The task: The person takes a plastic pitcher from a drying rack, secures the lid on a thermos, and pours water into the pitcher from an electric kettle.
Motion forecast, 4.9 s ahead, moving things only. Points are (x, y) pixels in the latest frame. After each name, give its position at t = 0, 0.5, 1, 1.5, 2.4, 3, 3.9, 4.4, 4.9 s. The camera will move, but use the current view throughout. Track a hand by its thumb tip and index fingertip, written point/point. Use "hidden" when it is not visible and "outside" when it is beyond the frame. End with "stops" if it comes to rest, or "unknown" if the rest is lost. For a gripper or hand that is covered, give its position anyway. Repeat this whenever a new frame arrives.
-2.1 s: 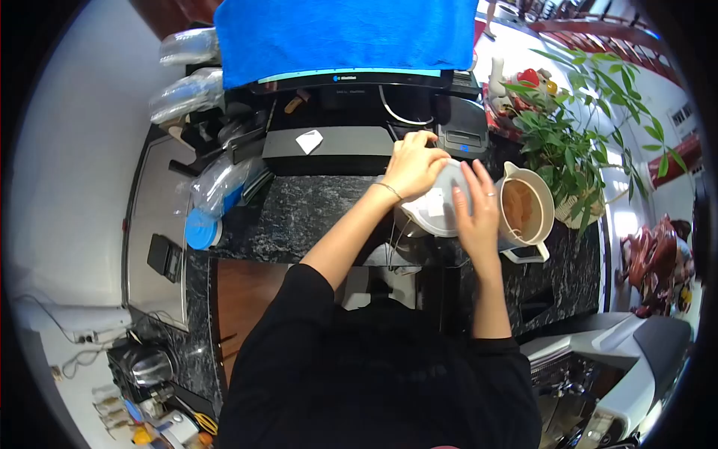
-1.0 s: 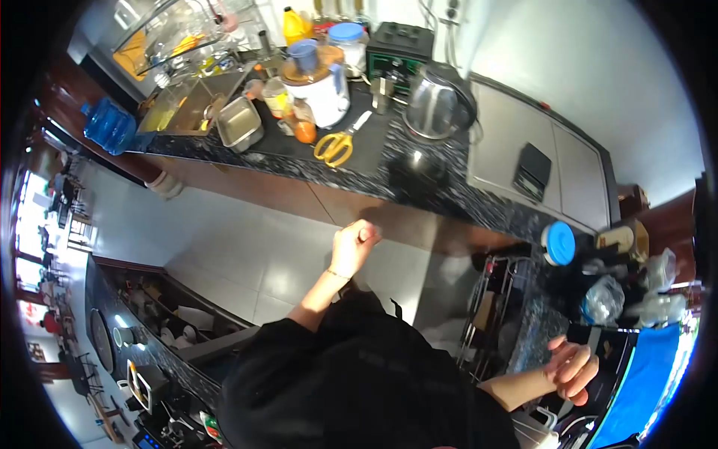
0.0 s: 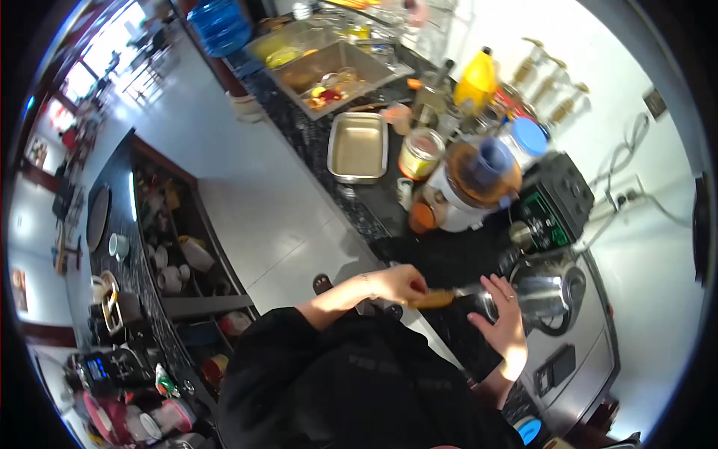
yellow-handled scissors: (438, 299) (218, 157) (217, 59) outside hidden hidden hidden hidden hidden
left hand: (416, 298)/(418, 296) (191, 149)/(203, 142) (219, 66)/(221, 57) outside outside (252, 3)/outside outside outside outside
right hand: (479, 310)/(489, 279) (247, 173)/(248, 165) (227, 74)/(229, 65) (249, 25)/(254, 17) (249, 25)/(257, 19) (259, 57)/(260, 57) (246, 135)/(248, 138) (262, 122)/(265, 124) (260, 120)/(264, 122)

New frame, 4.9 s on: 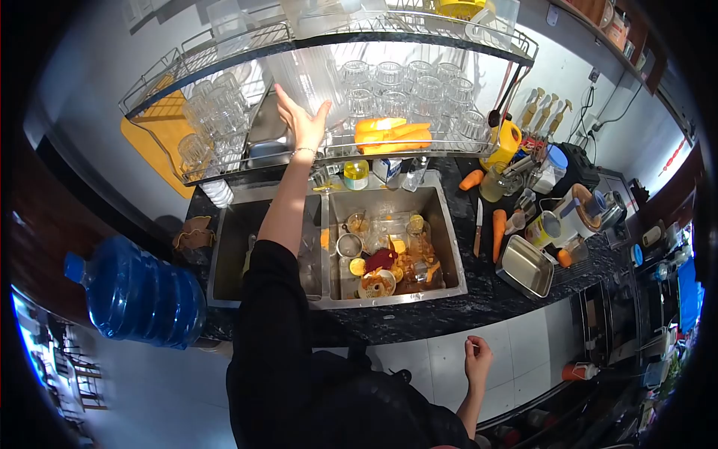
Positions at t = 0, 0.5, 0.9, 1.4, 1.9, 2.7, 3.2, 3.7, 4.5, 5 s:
left hand: (328, 105)/(277, 87) (329, 98)/(278, 81) (333, 103)/(283, 81) (351, 132)/(294, 110) (357, 263)/(355, 261) (535, 293)/(541, 280) (504, 285)/(508, 270) (452, 311)/(448, 297) (638, 383)/(653, 374) (554, 426)/(583, 386)
right hand: (469, 344)/(469, 341) (461, 351)/(462, 345) (452, 356)/(455, 348) (467, 336)/(479, 316) (433, 337)/(437, 333) (564, 341)/(569, 331) (556, 316)/(566, 297) (539, 293)/(546, 270) (548, 298)/(560, 278) (599, 255)/(595, 237)

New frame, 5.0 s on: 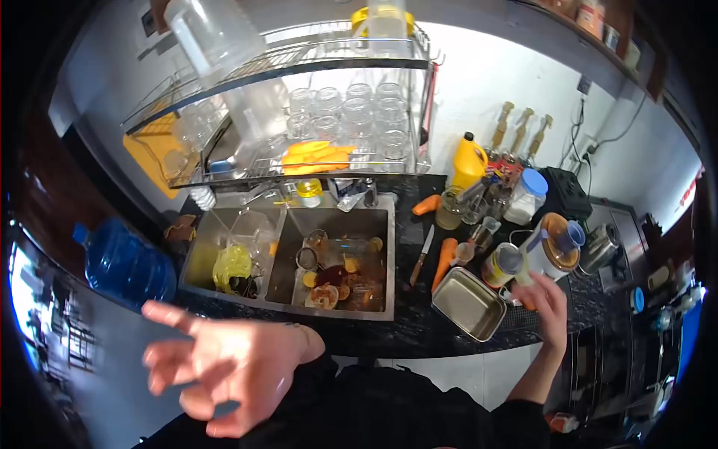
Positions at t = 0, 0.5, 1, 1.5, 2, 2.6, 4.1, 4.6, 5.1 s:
small clear plastic measuring pitcher: (386, 27) (386, 27) (481, 211) (580, 294) (566, 285) stops
left hand: (216, 435)/(213, 407) (338, 306)/(331, 297) (450, 257)/(462, 221) (582, 310)/(579, 290) (566, 305)/(555, 280) (592, 315)/(571, 311) (662, 132)/(660, 117) (653, 77)/(648, 63) unknown
right hand: (524, 304)/(522, 277) (381, 4)/outside (497, 240)/(517, 203) (596, 346)/(606, 319) (601, 328)/(602, 314) (612, 341)/(612, 332) (651, 291)/(659, 281) (659, 250)/(663, 241) (659, 249)/(662, 239)

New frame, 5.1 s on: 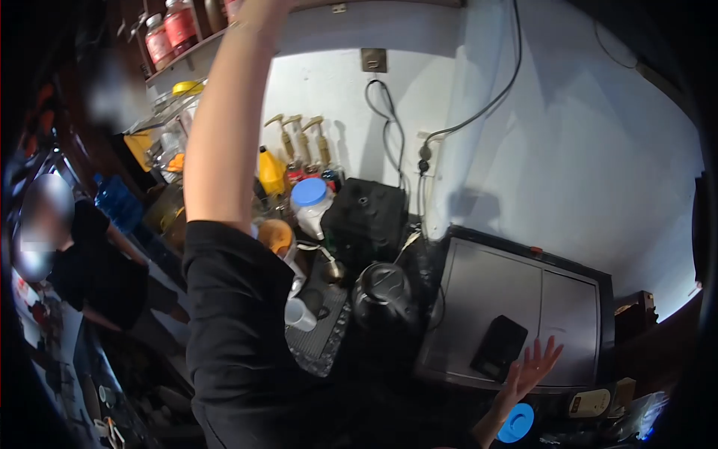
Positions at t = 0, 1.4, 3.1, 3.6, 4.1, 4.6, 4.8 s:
steel electric kettle: (384, 297) (384, 297) (382, 298) (381, 308) (396, 364) (401, 381) (402, 382)
left hand: outside (181, 318)/(151, 295) unknown
right hand: (518, 362)/(558, 344) (403, 411)/(440, 391) (391, 328)/(395, 321) (390, 342)/(400, 333) (402, 403)/(416, 396) (403, 416)/(417, 410) (406, 417)/(419, 410)

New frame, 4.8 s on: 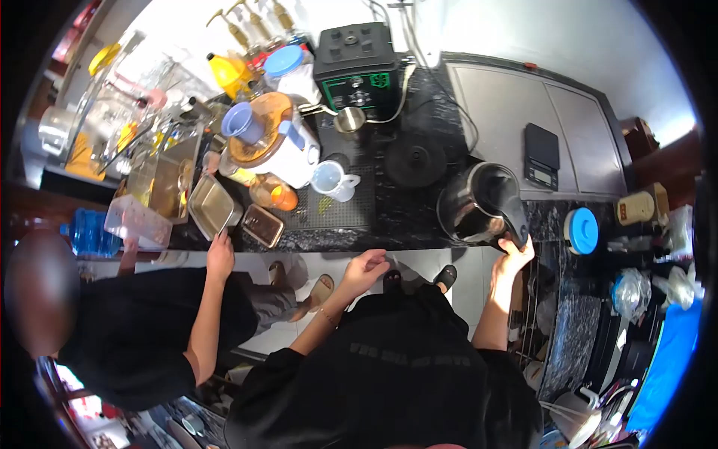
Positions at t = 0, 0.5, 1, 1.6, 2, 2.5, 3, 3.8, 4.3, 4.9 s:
steel electric kettle: (481, 204) (479, 207) (478, 209) (478, 207) (479, 209) (478, 210) (481, 209) (483, 210) (476, 213) (439, 221)
left hand: (385, 265)/(385, 253) (402, 268)/(401, 255) (405, 270)/(403, 258) unknown
right hand: (501, 244)/(512, 230) (505, 242)/(511, 233) (505, 241)/(510, 233) (505, 239)/(510, 234) (505, 236)/(510, 234) (505, 236)/(510, 233) (504, 237)/(510, 234) (505, 238)/(509, 235) (504, 240)/(509, 237) (488, 253)/(496, 247)

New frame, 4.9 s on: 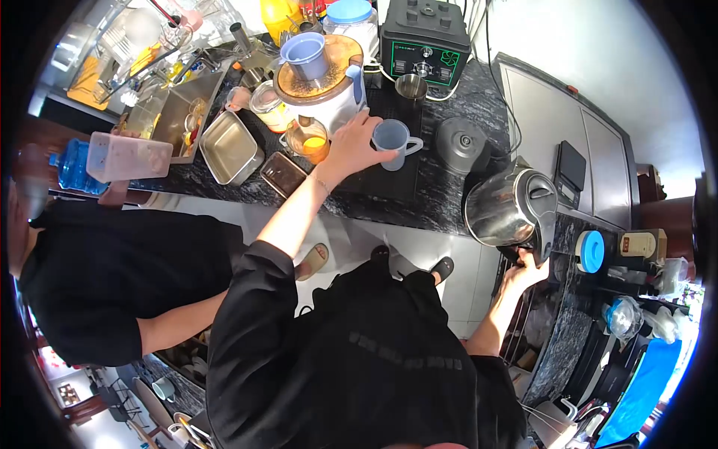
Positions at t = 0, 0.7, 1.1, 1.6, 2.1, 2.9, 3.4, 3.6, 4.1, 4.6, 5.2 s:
small clear plastic measuring pitcher: (392, 143) (396, 150) (396, 150) (396, 150) (396, 150) (396, 150) (396, 150) (396, 150) (396, 150) (396, 150) (450, 160)
steel electric kettle: (510, 209) (490, 209) (490, 205) (491, 211) (514, 204) (501, 213) (488, 231) (487, 226) (475, 224) (459, 205) (536, 197)
left hand: (391, 153)/(378, 119) (360, 204)/(356, 167) (357, 231)/(352, 202) (388, 243)/(380, 218) (449, 241)/(454, 214) (527, 304)/(545, 298) (424, 264)/(427, 246) (418, 268)/(421, 251) (345, 192)/(346, 162) (376, 158)/(398, 122) (434, 233)/(449, 214)
right hand: (525, 251)/(534, 246) (506, 244)/(514, 237) (508, 236)/(511, 231) (505, 227)/(508, 220) (505, 231)/(515, 211) (561, 282)/(563, 271) (519, 230)/(519, 221) (509, 225)/(511, 217) (508, 234)/(515, 230) (499, 236)/(507, 234) (511, 228)/(519, 225)

